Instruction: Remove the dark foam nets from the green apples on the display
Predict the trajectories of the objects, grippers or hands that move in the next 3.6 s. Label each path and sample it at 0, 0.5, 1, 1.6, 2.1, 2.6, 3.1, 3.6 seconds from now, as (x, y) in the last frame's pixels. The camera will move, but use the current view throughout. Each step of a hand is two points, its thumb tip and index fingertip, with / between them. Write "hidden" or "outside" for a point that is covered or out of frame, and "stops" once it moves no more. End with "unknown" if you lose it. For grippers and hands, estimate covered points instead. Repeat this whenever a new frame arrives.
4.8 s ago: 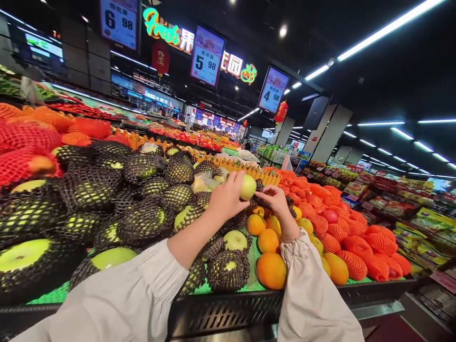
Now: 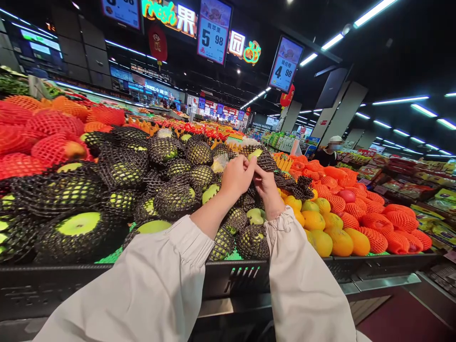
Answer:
green apple: (259, 161) (258, 164) (262, 165) (261, 165) (267, 162) (263, 159) (265, 157) (279, 162)
dark foam net: (262, 161) (259, 163) (263, 164) (262, 165) (267, 162) (264, 159) (265, 157) (281, 162)
left hand: (257, 156)/(250, 168) (262, 170)/(259, 169) (267, 171)/(262, 163) (256, 164)/(251, 147) (257, 172)/(257, 155) (248, 162)/(249, 156) (250, 166)/(249, 162) (253, 199)/(246, 183)
right hand: (254, 162)/(253, 157) (266, 154)/(261, 160) unknown

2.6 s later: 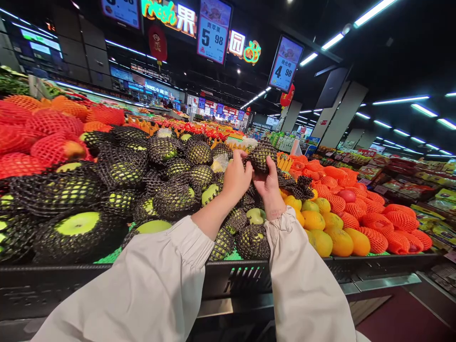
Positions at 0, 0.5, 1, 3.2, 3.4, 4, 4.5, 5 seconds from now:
green apple: (263, 159) (265, 157) (279, 162) hidden hidden hidden hidden hidden
dark foam net: (264, 159) (265, 157) (281, 162) hidden hidden hidden hidden hidden
green apple: hidden hidden hidden hidden hidden (257, 139) (246, 160) (238, 158)
left hand: (248, 162)/(249, 156) (250, 166)/(249, 162) (253, 199)/(246, 183) (254, 198)/(258, 178) unknown
right hand: (265, 157)/(262, 155) (269, 157)/(260, 154) (275, 155)/(286, 158) unknown

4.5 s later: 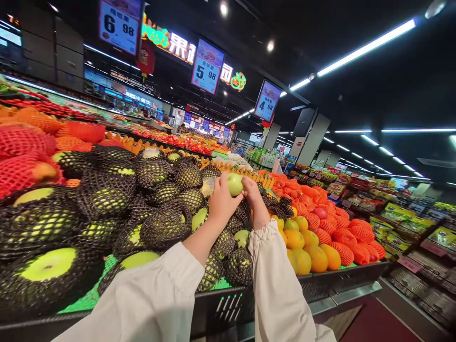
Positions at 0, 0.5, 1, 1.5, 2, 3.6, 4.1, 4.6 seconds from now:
green apple: (234, 184) (228, 183) (227, 179) (236, 183) (236, 183) hidden (226, 181) (214, 179)
left hand: (240, 193)/(228, 174) (238, 189)/(220, 174) (239, 181)/(227, 179) (246, 187)/(237, 179) (246, 188)/(236, 181) unknown

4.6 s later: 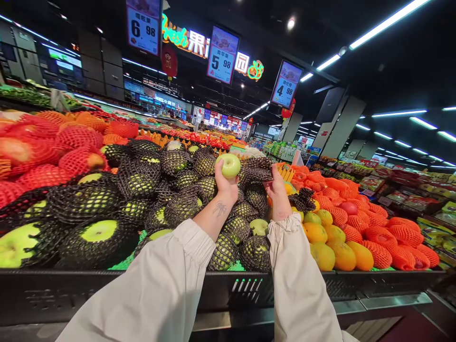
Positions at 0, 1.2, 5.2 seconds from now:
green apple: (229, 166) (242, 171) (242, 165)
dark foam net: (256, 171) (256, 177) (242, 164)
left hand: (222, 160)/(229, 160) (236, 155)/(248, 163) (253, 174)/(233, 155)
right hand: (275, 163)/(269, 170) (251, 166)/(256, 164) (255, 170)/(255, 158)

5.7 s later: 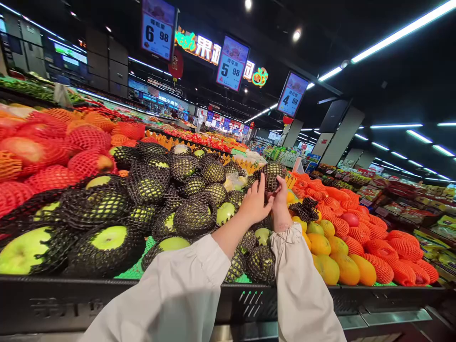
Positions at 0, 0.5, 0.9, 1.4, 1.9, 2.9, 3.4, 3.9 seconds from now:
green apple: (273, 177) (264, 175) (255, 180) (255, 180) hidden hidden hidden hidden
dark foam net: (274, 176) (264, 174) (255, 179) (255, 179) hidden hidden hidden hidden
yellow-green apple in clear wrap: (234, 183) (234, 183) (234, 183) (228, 185) (237, 174) (254, 176) (256, 179) (252, 173)
left hand: (270, 202)/(262, 177) (268, 231)/(268, 203) (261, 228)/(266, 206) unknown
right hand: (276, 175)/(274, 174) (256, 177)/(270, 174) (247, 195)/(239, 185) (228, 194)/(222, 182) (233, 183)/(243, 169) (290, 189)/(296, 191) (298, 196)/(310, 200) (256, 180)/(260, 174)

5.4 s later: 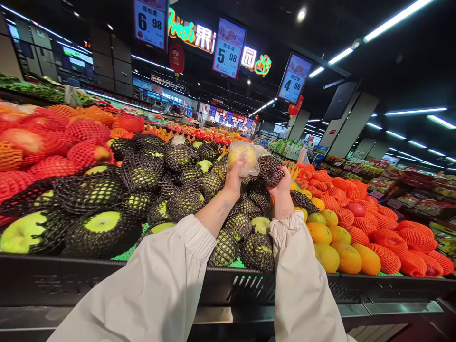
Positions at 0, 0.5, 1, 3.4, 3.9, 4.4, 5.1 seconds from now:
yellow-green apple in clear wrap: (242, 159) (239, 157) (231, 158) (261, 180) (256, 172) (247, 164) (258, 164)
dark foam net: (270, 171) (263, 173) (257, 167) (270, 181) (258, 173) (253, 164) (259, 158)
left hand: (246, 159)/(246, 156) (238, 155)/(242, 156) (238, 156)/(237, 156) (257, 165)/(267, 171) (243, 154)/(258, 155) (241, 156)/(239, 157) (257, 176)/(257, 159)
right hand: (279, 164)/(275, 167) (270, 171)/(276, 171) (270, 163)/(271, 165) unknown

